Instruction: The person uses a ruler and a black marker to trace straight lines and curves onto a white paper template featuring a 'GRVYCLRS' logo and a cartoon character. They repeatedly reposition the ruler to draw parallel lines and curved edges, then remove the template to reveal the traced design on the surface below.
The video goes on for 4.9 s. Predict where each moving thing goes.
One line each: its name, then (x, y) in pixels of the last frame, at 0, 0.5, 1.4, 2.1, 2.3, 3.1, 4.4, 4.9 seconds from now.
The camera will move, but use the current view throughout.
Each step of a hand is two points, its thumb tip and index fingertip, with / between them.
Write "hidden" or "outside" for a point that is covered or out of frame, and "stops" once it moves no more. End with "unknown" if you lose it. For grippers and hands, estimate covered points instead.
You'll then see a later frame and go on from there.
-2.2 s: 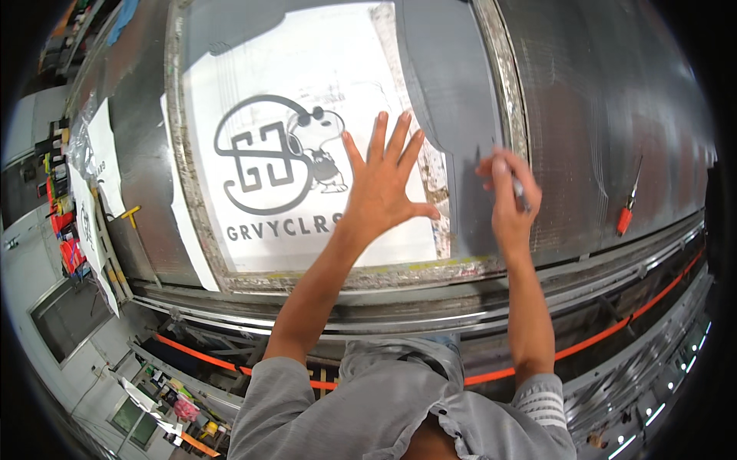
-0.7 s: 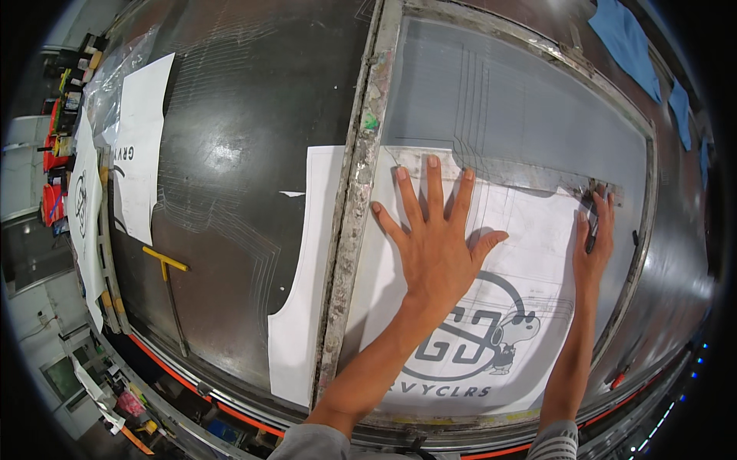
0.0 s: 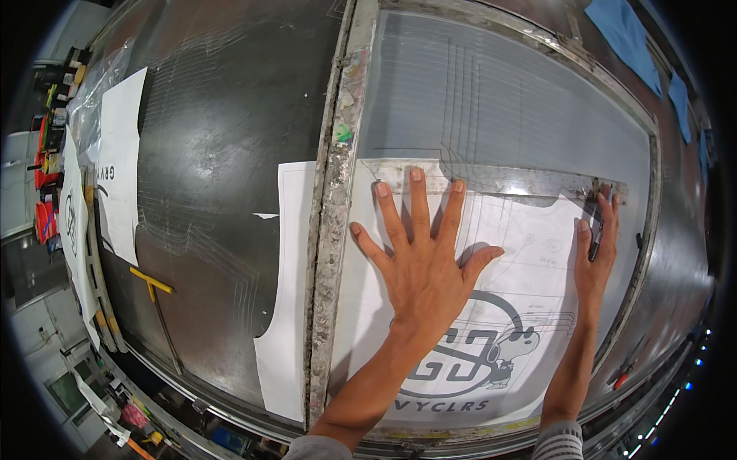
paint-stained clear ruler: (507, 181) (505, 182) (503, 182) (501, 182) (500, 182) (518, 181) (518, 185) (530, 167)
black and gray marker: (595, 230) (595, 229) (550, 201) (548, 200) (553, 199) (437, 128) (568, 130) (600, 249)
right hand: (583, 222)/(600, 195) (585, 223)/(601, 195) (532, 191)/(522, 170) (531, 194)/(523, 170) (538, 190)/(531, 168) (410, 138)/(420, 142) (533, 126)/(532, 117) (586, 247)/(596, 232)

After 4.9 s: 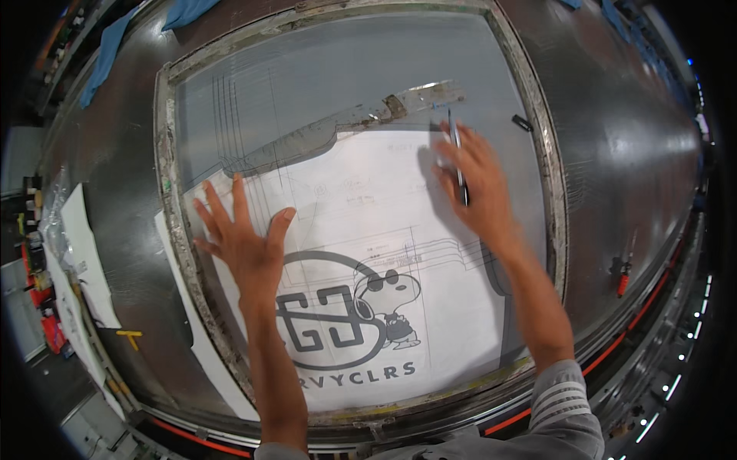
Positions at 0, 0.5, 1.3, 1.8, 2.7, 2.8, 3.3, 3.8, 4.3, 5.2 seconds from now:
paint-stained clear ruler: (336, 125) (337, 163) (368, 151) (366, 158) (372, 157) (373, 156) (365, 157) (375, 155) (368, 153) (362, 151)
black and gray marker: (457, 158) (468, 187) (479, 184) (487, 194) (480, 192) (481, 191) (485, 193) (484, 193) (493, 142) (377, 107)
left hand: (285, 213)/(239, 179) (311, 208)/(261, 179) (401, 217)/(353, 162) (413, 220)/(356, 167) (401, 224)/(351, 165) (398, 224)/(352, 164) (411, 222)/(356, 169) (397, 224)/(364, 165) (411, 214)/(369, 165) (416, 213)/(375, 162)
right hand: (439, 164)/(438, 143) (454, 200)/(457, 177) (459, 196)/(467, 178) (471, 203)/(471, 177) (461, 202)/(465, 178) (463, 201)/(465, 177) (470, 204)/(470, 177) (466, 201)/(468, 180) (487, 133)/(472, 128) (366, 109)/(377, 111)

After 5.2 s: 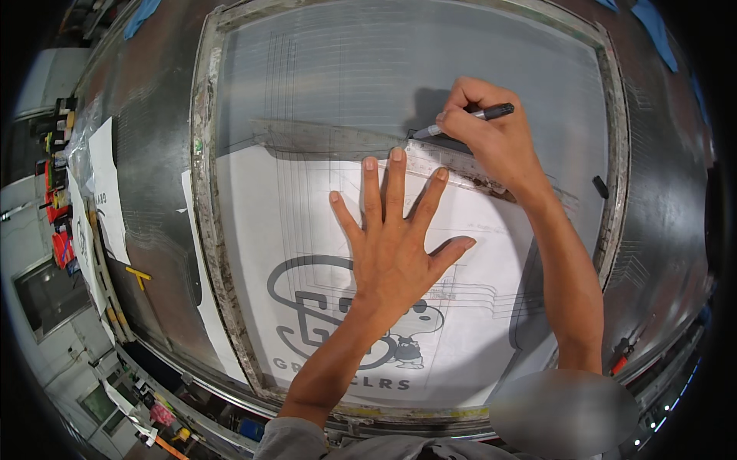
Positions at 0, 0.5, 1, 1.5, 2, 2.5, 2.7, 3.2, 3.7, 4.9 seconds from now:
paint-stained clear ruler: (428, 156) (438, 165) (435, 164) (434, 197) (456, 291) (451, 296) stops
black and gray marker: (463, 121) (569, 166) (588, 176) (529, 252) (396, 109) (310, 114) (310, 113) (312, 114) (312, 97) (299, 103)
left hand: (465, 243)/(440, 177) (446, 243)/(428, 175) (432, 242)/(426, 174) (461, 275)/(425, 214) (451, 385)/(447, 342) (452, 382)/(450, 346) (452, 382)/(452, 347) unknown
right hand: (449, 119)/(461, 125) (555, 162)/(567, 169) (576, 174)/(585, 179) (532, 250)/(528, 239) (378, 119)/(374, 110) (295, 115)/(311, 121) (298, 114)/(311, 121) (299, 116)/(313, 121) (296, 101)/(310, 106) (288, 114)/(303, 113)

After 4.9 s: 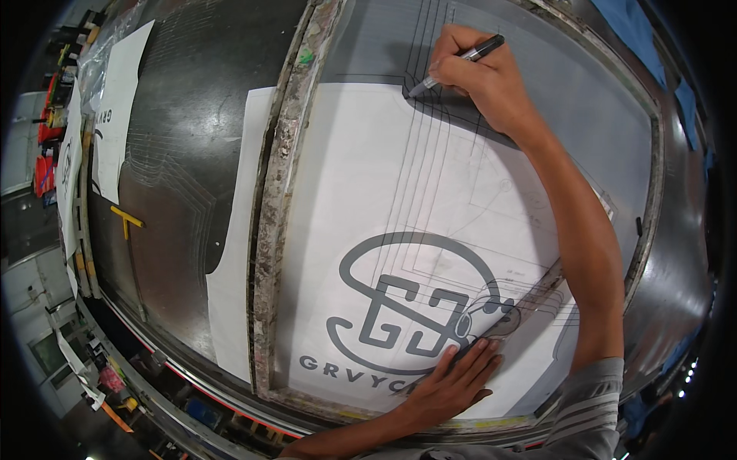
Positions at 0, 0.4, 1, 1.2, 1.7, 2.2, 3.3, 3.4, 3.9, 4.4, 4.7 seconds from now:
black and gray marker: (457, 64) (458, 65) (476, 60) (464, 66) (462, 67) (464, 66) (471, 77) (474, 78) (476, 82) (492, 48) (616, 136)
right hand: (438, 69)/(456, 76) (442, 71)/(462, 77) (457, 60)/(471, 65) (443, 69)/(459, 75) (440, 72)/(458, 76) (443, 73)/(462, 79) (457, 77)/(483, 78) (460, 78)/(487, 78) (461, 82)/(493, 77) (504, 32)/(505, 33) (603, 122)/(600, 123)

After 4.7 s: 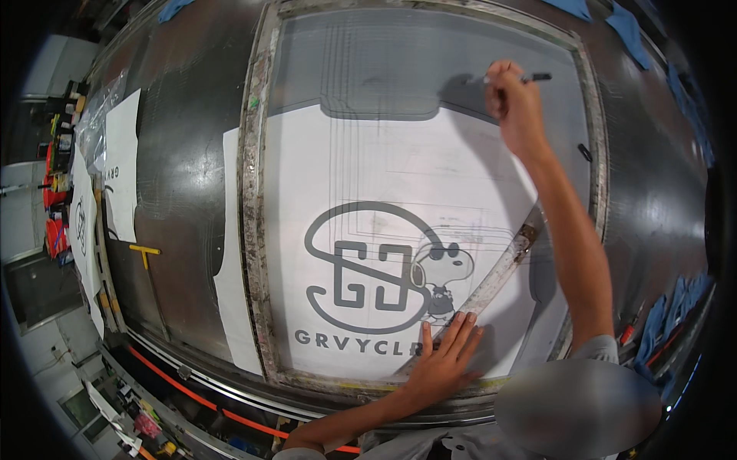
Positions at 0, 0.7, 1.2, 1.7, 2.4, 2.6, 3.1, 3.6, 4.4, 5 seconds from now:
black and gray marker: (510, 78) (486, 120) (485, 120) (484, 138) (476, 136) (474, 139) (471, 151) (462, 153) (447, 156) (440, 160)
left hand: (481, 371)/(480, 330) (411, 400)/(409, 354) stops
right hand: (492, 71)/(491, 74) (473, 111)/(478, 124) (469, 111)/(473, 122) (471, 122)/(472, 135) (466, 125)/(467, 139) (463, 127)/(464, 142) (458, 137)/(459, 150) (453, 139)/(453, 152) (437, 142)/(440, 155) (426, 145)/(426, 156)

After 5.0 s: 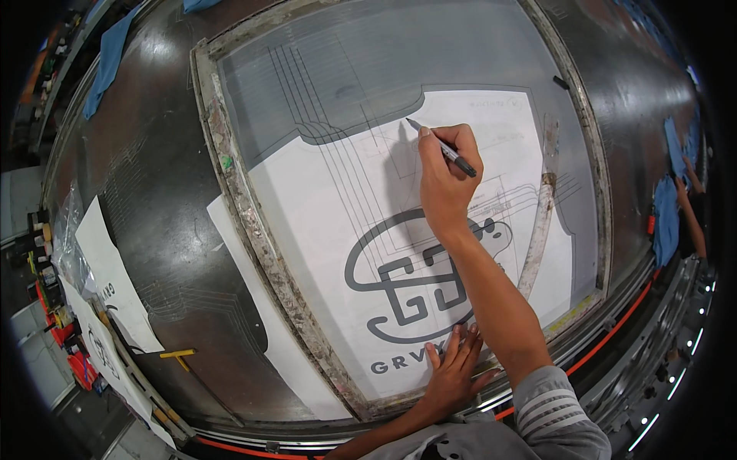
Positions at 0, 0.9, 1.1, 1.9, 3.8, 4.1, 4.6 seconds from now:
black and gray marker: (443, 147) (427, 151) (421, 152) (405, 162) (542, 76) stops
right hand: (424, 137)/(428, 148) (410, 138)/(418, 151) (405, 141)/(414, 152) (387, 153)/(394, 155) (532, 73)/(535, 83) stops

